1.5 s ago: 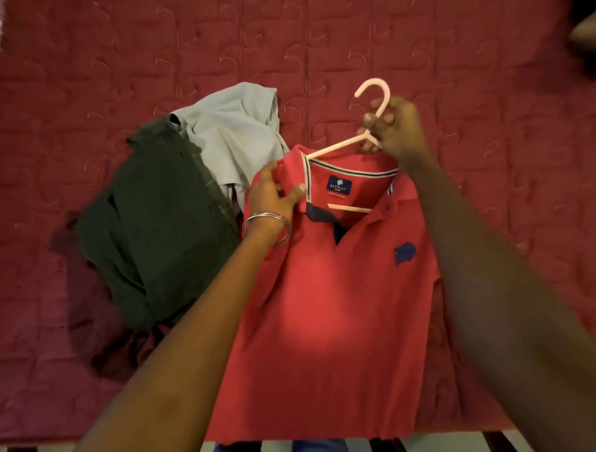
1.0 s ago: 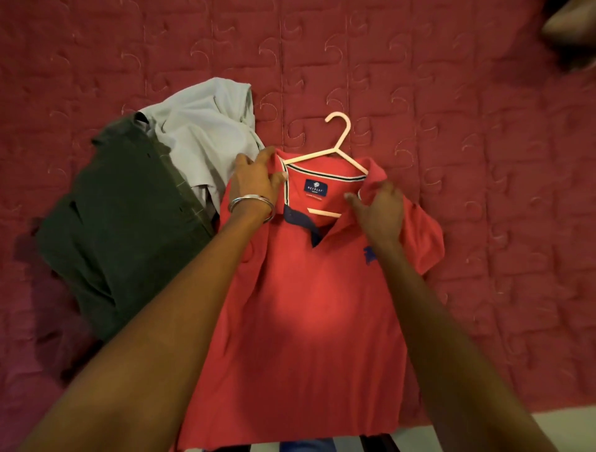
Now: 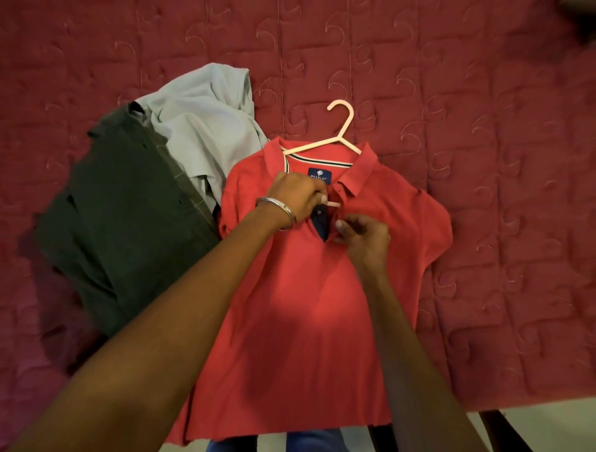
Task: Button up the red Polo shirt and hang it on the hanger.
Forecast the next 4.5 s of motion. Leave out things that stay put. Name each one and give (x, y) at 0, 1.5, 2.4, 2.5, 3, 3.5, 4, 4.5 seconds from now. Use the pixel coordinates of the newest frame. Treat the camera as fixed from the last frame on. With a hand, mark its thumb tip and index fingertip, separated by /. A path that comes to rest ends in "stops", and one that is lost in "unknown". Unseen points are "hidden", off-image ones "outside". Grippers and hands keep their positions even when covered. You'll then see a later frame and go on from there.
left hand: (322, 194)/(323, 197) (323, 208)/(325, 192) (326, 206)/(316, 183) (317, 203)/(314, 183) (319, 210)/(316, 182) (318, 215)/(317, 188) (323, 217)/(323, 173) (301, 196)/(298, 193)
right hand: (338, 223)/(339, 220) (326, 216)/(333, 216) (326, 214)/(321, 218) (330, 210)/(326, 214) (325, 218)/(327, 213) (326, 223)/(327, 222) (340, 204)/(338, 207) (324, 199)/(335, 199)

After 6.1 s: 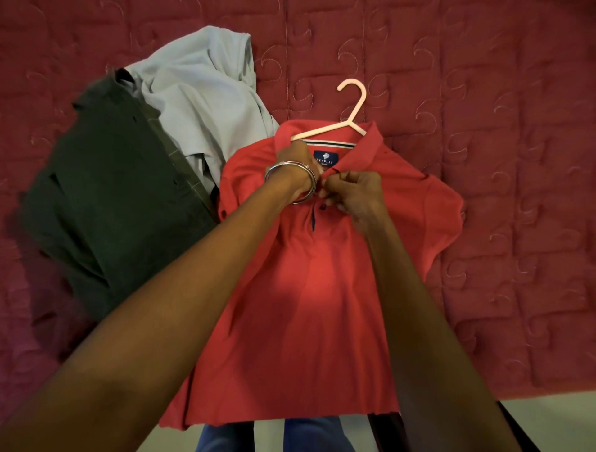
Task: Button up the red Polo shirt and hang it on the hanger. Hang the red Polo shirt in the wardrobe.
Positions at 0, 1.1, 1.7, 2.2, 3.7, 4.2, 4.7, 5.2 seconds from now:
left hand: (315, 168)/(315, 167) (320, 174)/(321, 176) (307, 196)/(334, 157) (330, 175)/(330, 158) unknown
right hand: (325, 186)/(324, 188) (330, 185)/(332, 191) (332, 187)/(337, 189) (362, 145)/(360, 139) unknown

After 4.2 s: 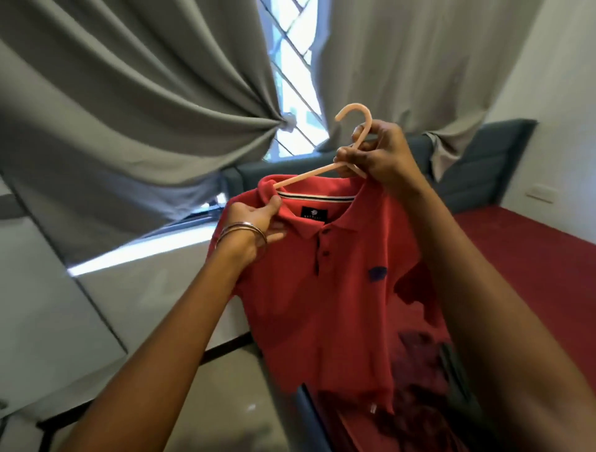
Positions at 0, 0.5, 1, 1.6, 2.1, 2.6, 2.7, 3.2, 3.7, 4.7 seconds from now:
red polo shirt: (331, 284) (216, 217) (85, 283) outside outside outside outside hidden hidden hidden
peach plastic hanger: (346, 162) (219, 95) (25, 105) outside hidden hidden hidden hidden hidden hidden
left hand: (278, 196)/(279, 214) (147, 155)/(144, 143) outside outside unknown
right hand: (337, 157)/(355, 143) (209, 92)/(230, 81) (13, 104)/(29, 84) outside outside unknown

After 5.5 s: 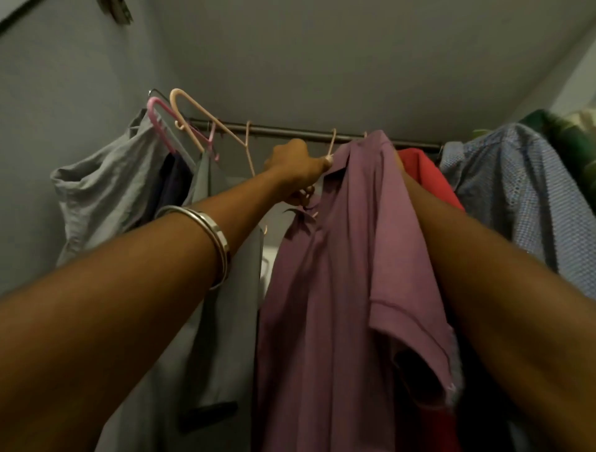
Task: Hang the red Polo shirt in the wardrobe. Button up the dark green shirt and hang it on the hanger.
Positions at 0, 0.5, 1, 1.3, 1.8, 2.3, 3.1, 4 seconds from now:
red polo shirt: (432, 343) (441, 317) hidden hidden hidden hidden hidden hidden
purple polo shirt: (340, 308) (320, 352) outside outside hidden hidden hidden hidden
left hand: (333, 156)/(312, 174) (331, 147)/(326, 180) (463, 120)/(456, 172) unknown

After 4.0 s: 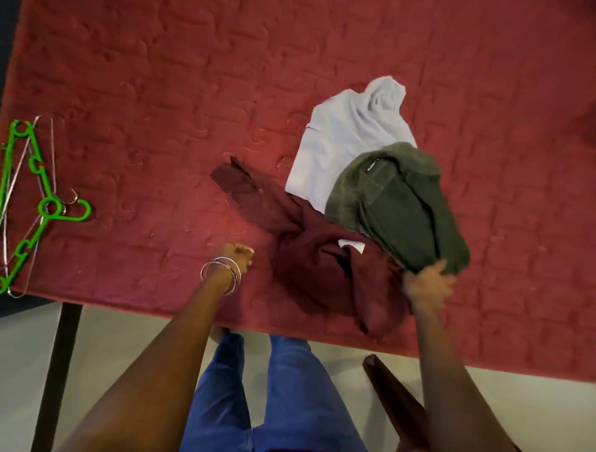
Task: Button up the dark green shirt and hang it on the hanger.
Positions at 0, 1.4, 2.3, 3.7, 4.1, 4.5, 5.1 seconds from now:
dark green checked shirt: (402, 207) (287, 413) hidden (31, 210) (107, 195) (108, 210) (42, 261)
light grey shirt: (346, 135) (357, 147) stops
maroon shirt: (326, 261) (305, 267) stops
left hand: (247, 254)/(252, 254) (201, 301)/(217, 283) unknown
right hand: (407, 273)/(446, 266) (289, 277)/(284, 242) unknown

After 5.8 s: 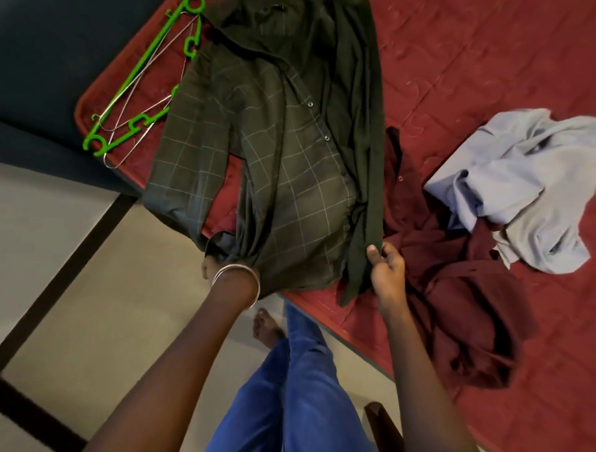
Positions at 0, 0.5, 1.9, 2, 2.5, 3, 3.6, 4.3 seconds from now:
dark green checked shirt: (279, 149) (285, 160) (281, 174) stops
left hand: (249, 283)/(243, 276) (338, 270)/(338, 256) (337, 245)/(338, 235) (333, 246)/(338, 236) (347, 230)/(343, 236) (327, 239)/(328, 243) (328, 234)/(328, 239) (317, 232)/(320, 237)
right hand: (368, 249)/(364, 248) (385, 253)/(387, 244) (344, 241)/(348, 242) (347, 244)/(350, 243) (385, 244)/(387, 244) (338, 245)/(335, 235) (337, 242)/(332, 243) (330, 243)/(330, 242)

